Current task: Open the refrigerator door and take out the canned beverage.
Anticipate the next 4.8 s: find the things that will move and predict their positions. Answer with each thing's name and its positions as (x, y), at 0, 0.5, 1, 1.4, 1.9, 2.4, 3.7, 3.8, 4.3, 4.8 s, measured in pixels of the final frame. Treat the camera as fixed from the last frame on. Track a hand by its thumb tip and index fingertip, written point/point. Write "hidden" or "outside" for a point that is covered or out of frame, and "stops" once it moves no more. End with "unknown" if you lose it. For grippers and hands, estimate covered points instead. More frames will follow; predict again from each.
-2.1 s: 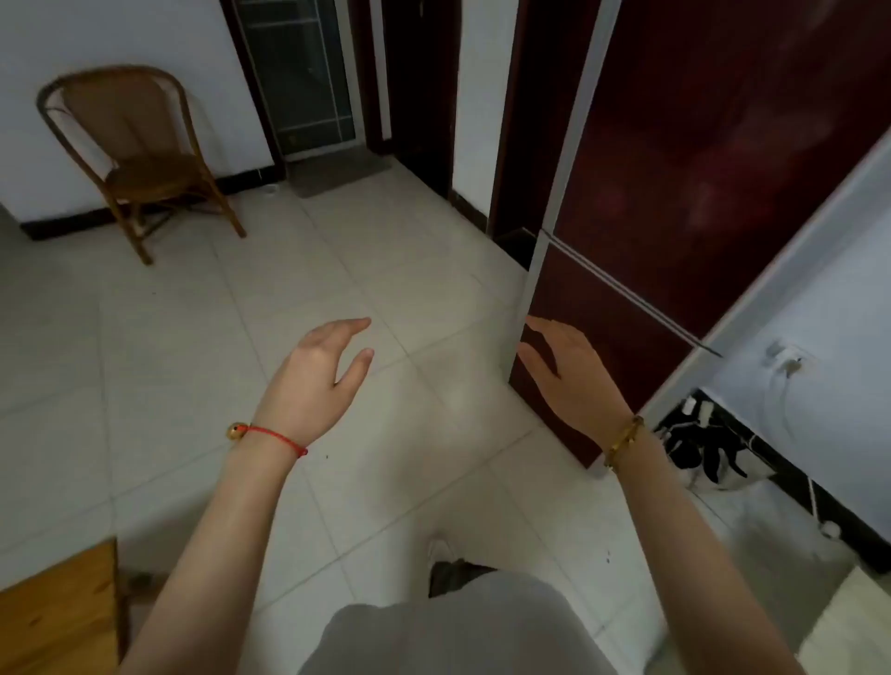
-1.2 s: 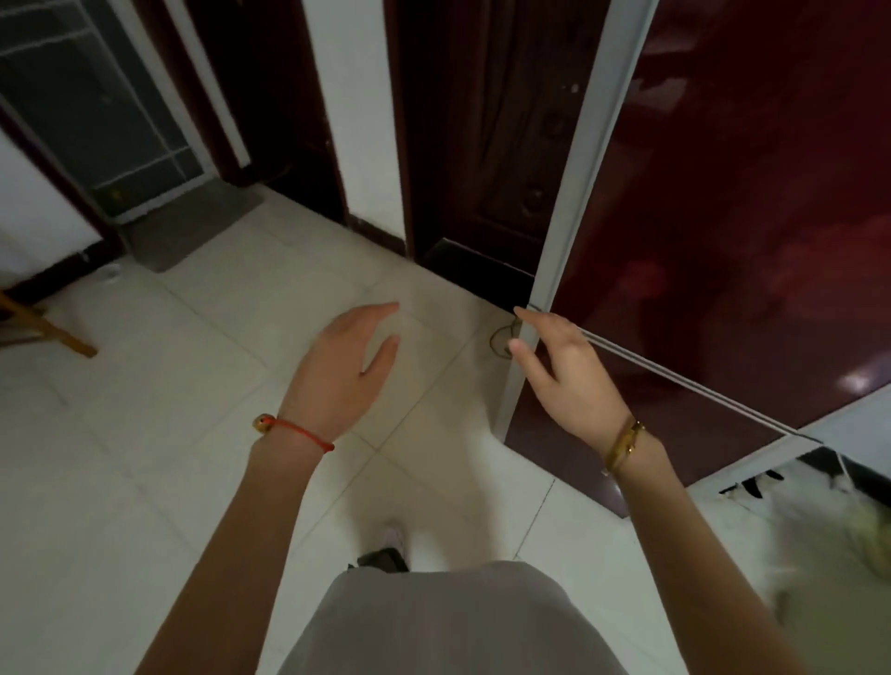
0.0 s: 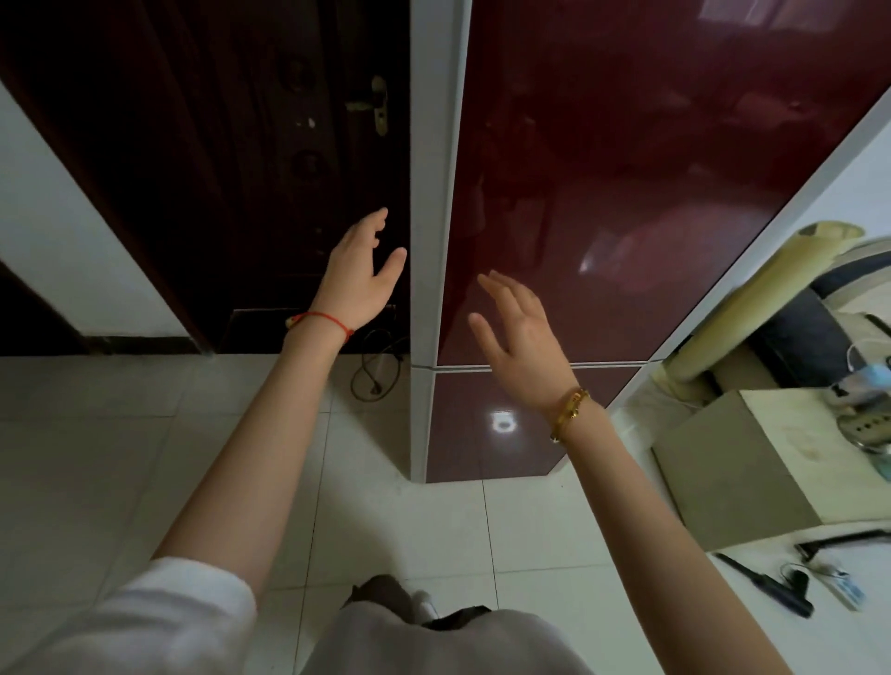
dark red upper refrigerator door: (620, 167) (620, 167) (595, 199) (641, 250) (825, 342) outside outside outside outside outside
left hand: (403, 248)/(384, 206) (419, 219)/(409, 197) (416, 246)/(421, 233) (473, 343)/(479, 341) (590, 367)/(619, 357) (716, 428)/(782, 379) outside outside outside outside
right hand: (475, 314)/(483, 279) (425, 278)/(449, 240) (422, 281)/(460, 249) (476, 353)/(547, 329) (641, 471)/(724, 461) (874, 606)/outside outside outside outside outside

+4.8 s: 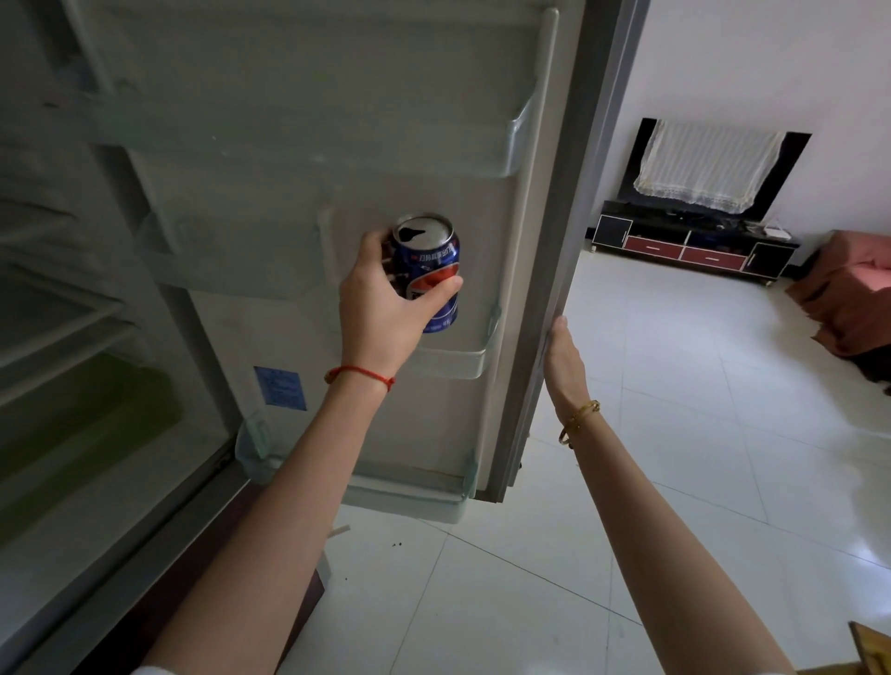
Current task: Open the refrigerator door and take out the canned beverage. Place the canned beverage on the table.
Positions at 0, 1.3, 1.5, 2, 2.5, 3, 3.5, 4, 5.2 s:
dark red upper refrigerator door: (355, 237) (118, 525) outside outside outside outside outside outside hidden
blue Pepsi can: (426, 271) outside hidden hidden hidden hidden outside outside hidden
left hand: (460, 280)/(408, 238) outside unknown
right hand: (562, 316)/(555, 317) outside/(257, 647) outside outside outside outside outside outside unknown

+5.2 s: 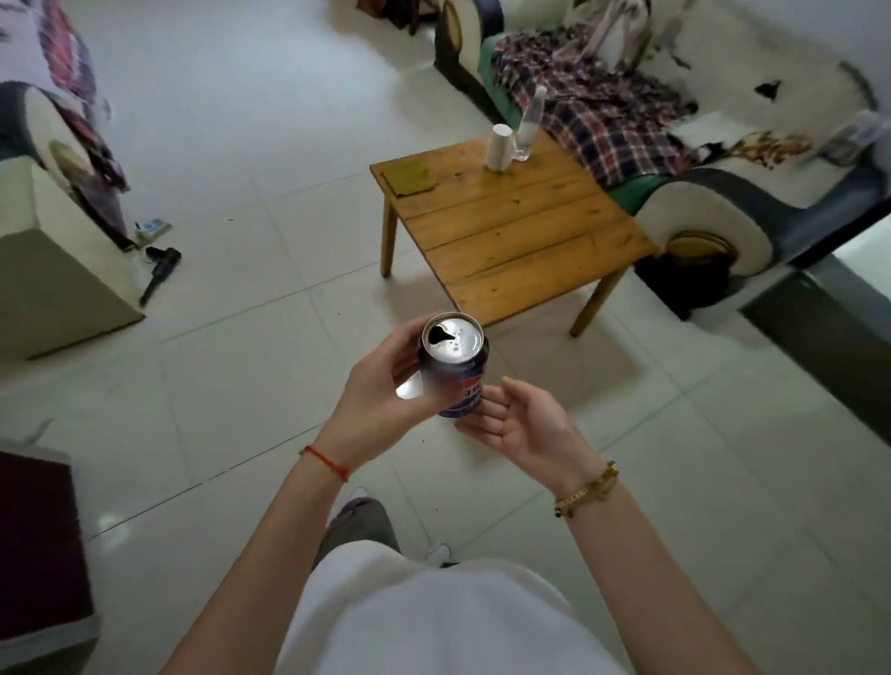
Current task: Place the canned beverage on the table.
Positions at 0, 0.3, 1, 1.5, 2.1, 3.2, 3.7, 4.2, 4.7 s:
blue Pepsi can: (452, 365) (575, 331) (693, 179) (682, 134) (666, 102) (576, 195) (574, 203) stops
left hand: (458, 396)/(446, 324) (581, 359)/(574, 294) (699, 194)/(697, 151) (691, 143)/(674, 110) (677, 107)/(659, 84) (587, 199)/(570, 186) (584, 210)/(569, 196) (585, 195)/(567, 185) (605, 166)/(584, 158)
right hand: (496, 385)/(460, 396) (602, 365)/(561, 371) (702, 218)/(670, 224) (695, 159)/(669, 171) (666, 127)/(655, 131) (590, 198)/(578, 194) (590, 204)/(578, 199) (609, 186)/(603, 177) (632, 146)/(618, 136)

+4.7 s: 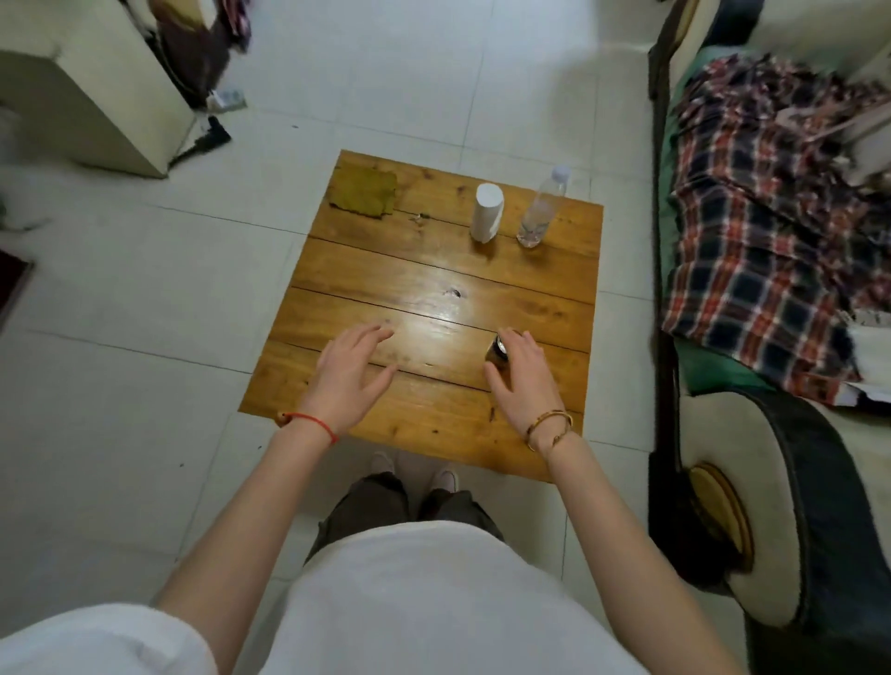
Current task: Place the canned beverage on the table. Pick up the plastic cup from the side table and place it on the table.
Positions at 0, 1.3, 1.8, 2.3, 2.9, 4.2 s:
left hand: (394, 366)/(390, 330) outside outside outside outside outside
right hand: (487, 360)/(501, 327) outside outside outside outside outside

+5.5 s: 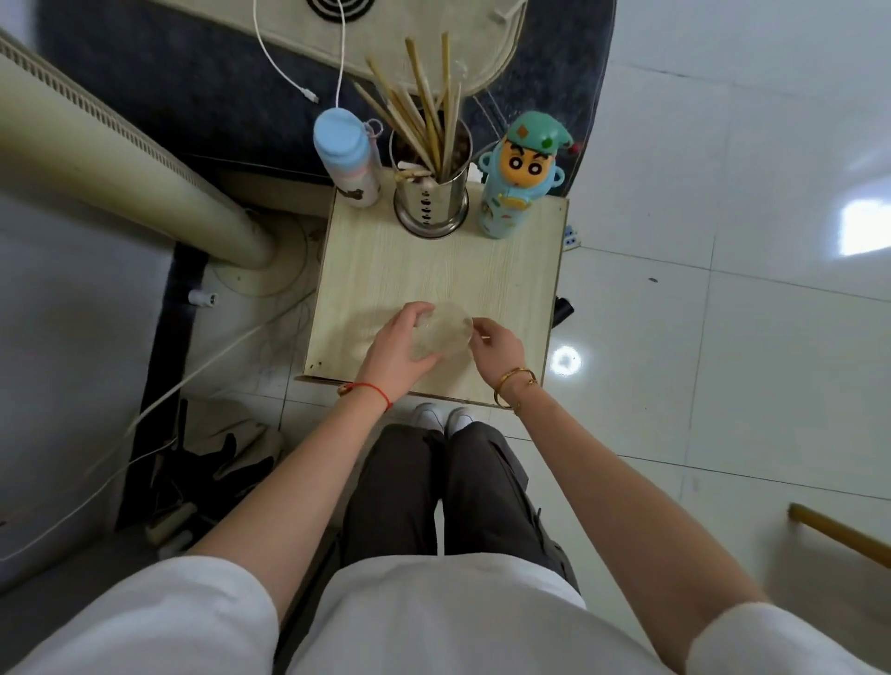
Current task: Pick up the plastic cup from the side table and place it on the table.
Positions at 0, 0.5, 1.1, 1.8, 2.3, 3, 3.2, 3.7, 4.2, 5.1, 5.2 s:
clear plastic cup: (444, 331) (514, 353) (794, 616) outside outside outside outside outside outside outside outside
left hand: (443, 356)/(430, 308) (528, 417)/(512, 319) outside outside outside unknown
right hand: (471, 328)/(466, 325) (552, 375)/(526, 382) outside/(755, 629) outside outside outside outside outside outside outside outside

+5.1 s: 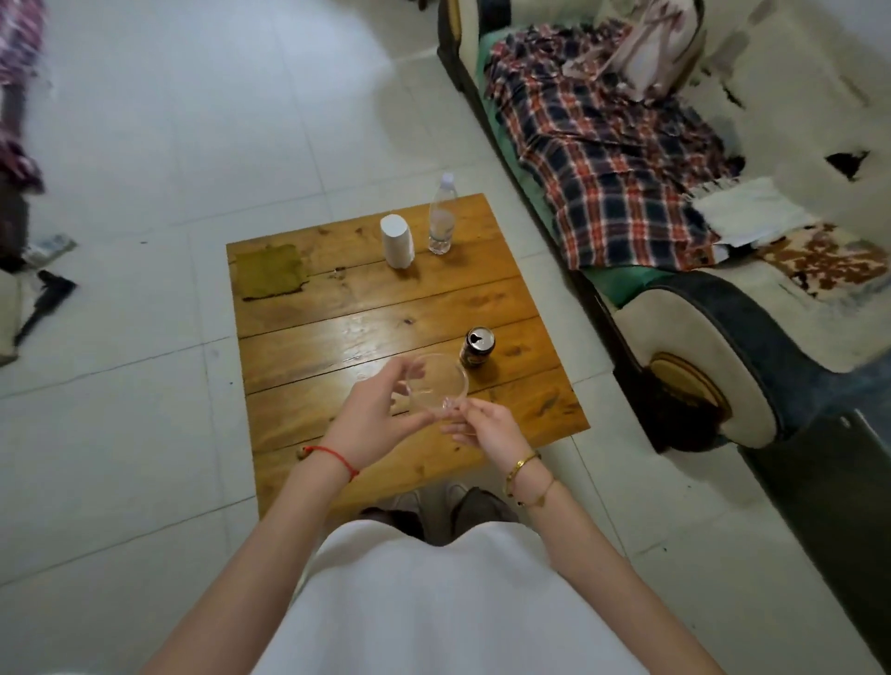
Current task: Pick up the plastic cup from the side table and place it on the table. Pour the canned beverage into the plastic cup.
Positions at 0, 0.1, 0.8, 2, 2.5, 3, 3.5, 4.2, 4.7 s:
blue Pepsi can: (477, 348) (477, 348) (477, 348) (497, 297) (513, 279) (500, 279) (497, 270) (491, 263) (492, 259)
clear plastic cup: (434, 385) (443, 380) (421, 363) (424, 317) (440, 323) (443, 336) (437, 333) stops
left hand: (442, 412)/(426, 361) (457, 405)/(434, 356) (438, 381)/(404, 348) (447, 337)/(414, 301) (466, 343)/(429, 302) (468, 360)/(432, 315) (464, 357)/(427, 313) (454, 356)/(415, 311) (458, 350)/(418, 307)
right hand: (459, 404)/(445, 409) (471, 396)/(454, 403) (498, 360)/(503, 355) (486, 320)/(499, 279) (513, 311)/(511, 245) (511, 313)/(501, 242) (511, 301)/(498, 231) (505, 294)/(493, 224) (507, 290)/(493, 220)

